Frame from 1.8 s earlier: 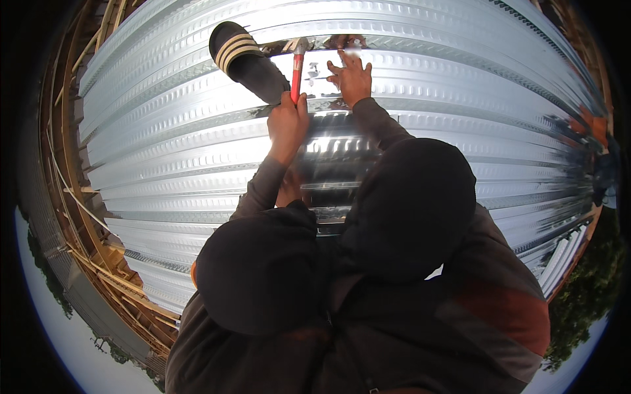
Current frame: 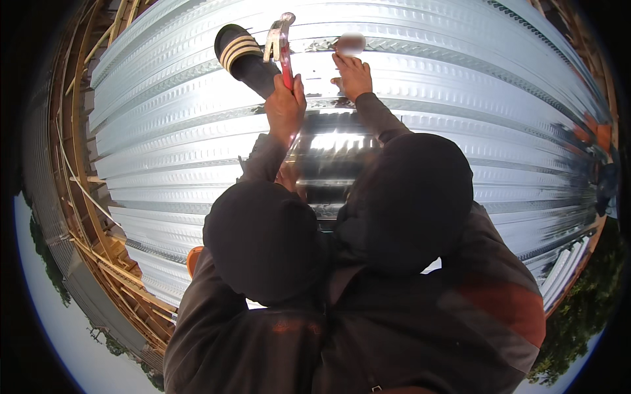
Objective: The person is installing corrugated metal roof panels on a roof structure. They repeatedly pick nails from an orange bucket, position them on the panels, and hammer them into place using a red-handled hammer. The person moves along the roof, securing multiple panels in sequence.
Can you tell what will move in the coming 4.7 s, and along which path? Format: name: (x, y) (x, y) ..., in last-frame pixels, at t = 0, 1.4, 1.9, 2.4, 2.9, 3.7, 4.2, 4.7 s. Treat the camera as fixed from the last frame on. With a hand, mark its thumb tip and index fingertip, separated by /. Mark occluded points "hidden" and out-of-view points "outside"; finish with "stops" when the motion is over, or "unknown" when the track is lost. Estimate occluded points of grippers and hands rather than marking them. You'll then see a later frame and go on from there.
red-handled claw hammer: (287, 74) (218, 202) (237, 294) (247, 283) (211, 225) (222, 197) (225, 197) (224, 192)
orange bucket of nails: (195, 261) (195, 261) (220, 260) (222, 258) (187, 183) (195, 154) stops
left hand: (300, 78)/(291, 82) (228, 204)/(229, 208) (230, 282)/(239, 287) (244, 272)/(243, 275) (214, 214)/(209, 210) (228, 185)/(227, 179) (230, 186)/(231, 179) (226, 179)/(227, 172)
right hand: (335, 81)/(335, 56) (341, 64)/(337, 43) (342, 35)/(339, 23) (221, 62)/(212, 57) (213, 164)/(208, 139) (232, 130)/(239, 107) (219, 129)/(208, 134) (237, 167)/(237, 163)

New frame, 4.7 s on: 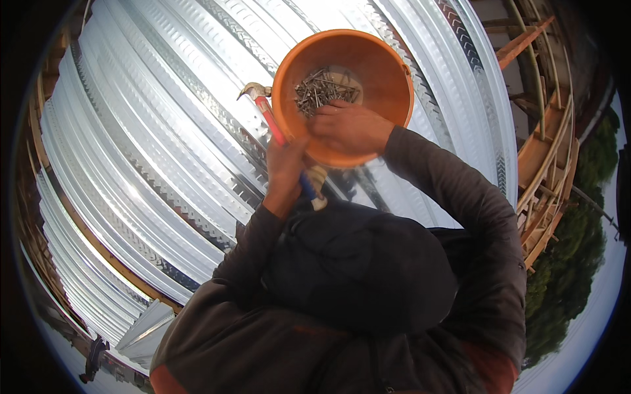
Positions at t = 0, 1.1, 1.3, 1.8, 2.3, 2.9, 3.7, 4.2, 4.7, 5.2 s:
red-handled claw hammer: (279, 139) (286, 129) (287, 128) (286, 125) (286, 125) (287, 124) (266, 123) (187, 159) (223, 108) outside
orange bucket of nails: (342, 98) (342, 84) (343, 83) (344, 82) (341, 82) (342, 79) (328, 82) (210, 95) (235, 76) (340, 117)
metal nail: hidden hidden hidden hidden hidden hidden (399, 56) (500, 118) (490, 194) (515, 143)
left hand: (305, 137)/(301, 127) (316, 129)/(310, 121) (318, 127)/(313, 121) (318, 126)/(314, 120) (317, 126)/(311, 119) (316, 123)/(312, 117) (293, 120)/(290, 112) (194, 141)/(198, 140) (194, 108)/(191, 106) outside
right hand: (325, 140)/(322, 134) (337, 68)/(320, 49) (349, 52)/(335, 39) (352, 115)/(360, 110) (357, 91)/(362, 81) (337, 78)/(339, 80) (413, 53)/(397, 41) (499, 132)/(499, 110) (496, 199)/(493, 186) (513, 149)/(510, 142)

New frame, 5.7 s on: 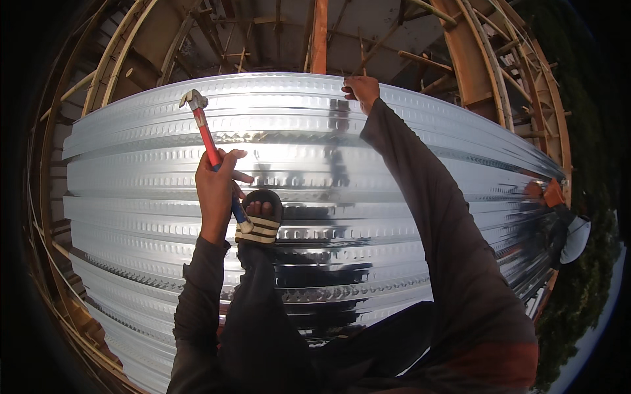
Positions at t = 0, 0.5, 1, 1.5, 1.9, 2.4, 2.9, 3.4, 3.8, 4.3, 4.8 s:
red-handled claw hammer: (215, 160) (256, 104) (275, 70) (297, 64) (301, 62) (301, 61) (288, 53) (263, 59) (271, 90) (283, 136) (298, 186)
metal nail: (344, 79) (331, 63) (330, 63) (330, 65) (328, 64) (327, 64) (332, 65) hidden hidden hidden hidden
left hand: (237, 150)/(233, 157) (271, 105)/(267, 109) (284, 70)/(279, 75) (301, 67)/(293, 68) (302, 66)/(295, 64) (303, 65)/(295, 64) (294, 53)/(285, 56) (274, 59)/(265, 65) (320, 132)/(308, 127) (328, 186)/(318, 169) (300, 191)/(300, 177)
right hand: (344, 80)/(344, 80) (329, 65)/(331, 64) (330, 65)/(332, 64) (330, 66)/(333, 67) (326, 66)/(328, 68) (325, 66)/(328, 68) (329, 65)/(332, 68) (381, 82)/(373, 78) (457, 163)/(452, 153) (528, 228)/(527, 220) (481, 263)/(480, 257)

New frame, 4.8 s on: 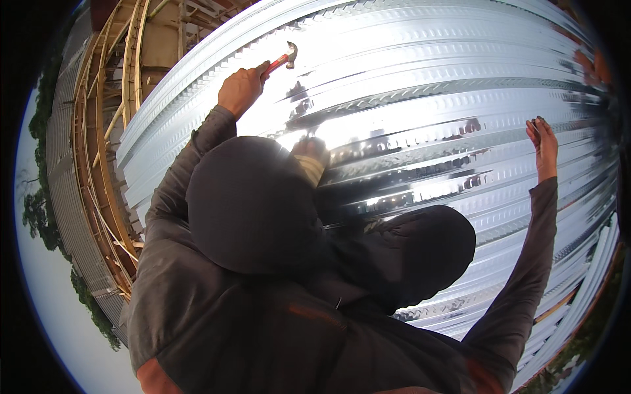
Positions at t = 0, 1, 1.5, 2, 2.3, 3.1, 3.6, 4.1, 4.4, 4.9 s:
red-handled claw hammer: (266, 72) (271, 64) (276, 64) (276, 76) (287, 72) (290, 78) (293, 78) (273, 63) (289, 73) (284, 80)
metal nail: hidden (321, 55) (304, 49) (301, 47) (300, 48) (299, 50) (300, 50) (302, 52) (302, 53) (296, 54)
left hand: (267, 73)/(267, 65) (268, 68)/(272, 60) (276, 71)/(274, 68) (286, 87)/(279, 87) (294, 80)/(287, 82) (296, 93)/(292, 96) (298, 89)/(294, 92) (282, 62)/(277, 66) (296, 82)/(288, 85) (285, 80)/(279, 86)
right hand: (537, 122)/(536, 118) (324, 54)/(322, 54) (305, 49)/(305, 48) (302, 51)/(301, 48) (302, 50)/(300, 47) (298, 51)/(301, 50) (299, 52)/(300, 51) (304, 54)/(305, 51) (301, 54)/(301, 52) (297, 57)/(298, 56)

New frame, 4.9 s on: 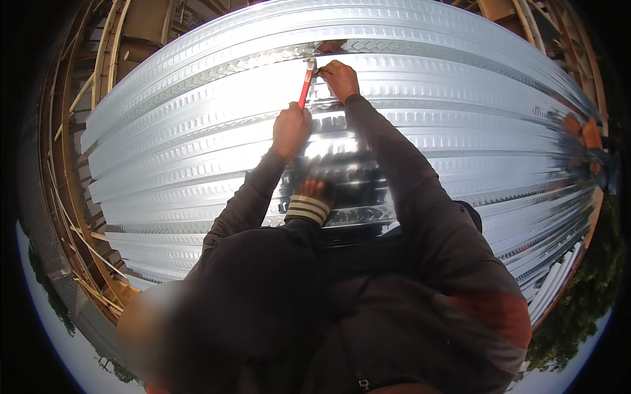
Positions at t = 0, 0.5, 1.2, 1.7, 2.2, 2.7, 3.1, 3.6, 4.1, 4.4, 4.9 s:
red-handled claw hammer: (302, 103) (253, 124) (263, 127) (283, 112) (303, 97) (299, 103) (301, 100) (301, 90) (306, 101) (304, 103) (267, 107)
metal nail: (317, 71) (338, 68) (334, 68) (326, 73) (326, 72) (321, 72) (324, 73) (327, 72) (324, 71) (321, 71) (315, 70)
left hand: (304, 105)/(295, 109) (263, 122)/(261, 128) (270, 126)/(270, 132) (289, 112)/(286, 119) (309, 102)/(298, 103) (306, 104)/(295, 107) (307, 99)/(296, 101) (312, 97)/(301, 98) (312, 108)/(301, 109) (309, 108)/(299, 111) (275, 105)/(273, 115)
right hand: (317, 75)/(318, 73) (339, 74)/(335, 70) (337, 71)/(336, 67) (330, 75)/(329, 72) (328, 76)/(325, 73) (325, 76)/(323, 71) (323, 72)/(324, 69) (326, 78)/(325, 75) (324, 76)/(325, 72) (320, 77)/(322, 72) (321, 67)/(321, 66)

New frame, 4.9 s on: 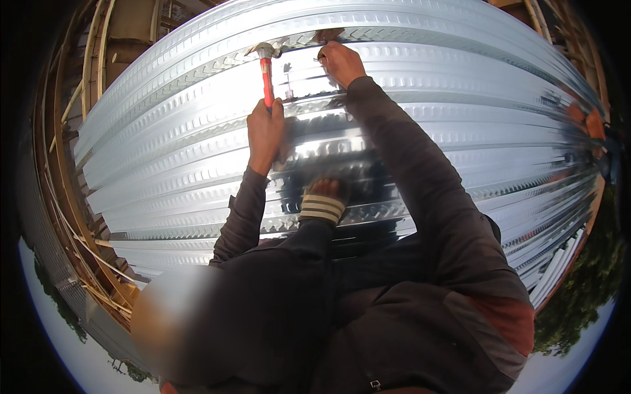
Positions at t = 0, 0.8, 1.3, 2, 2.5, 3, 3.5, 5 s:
red-handled claw hammer: (269, 102) (282, 104) (305, 84) (304, 82) (303, 71) (305, 83) (303, 73) (310, 66)
metal nail: (319, 58) (334, 58) (331, 56) (326, 57) (327, 57) (334, 59) (332, 59) (329, 62)
left hand: (279, 100)/(277, 110) (292, 99)/(289, 112) (312, 89)/(298, 92) (310, 84)/(296, 86) (310, 77)/(297, 85) (310, 91)/(298, 93) (311, 76)/(295, 80) (313, 73)/(301, 74)

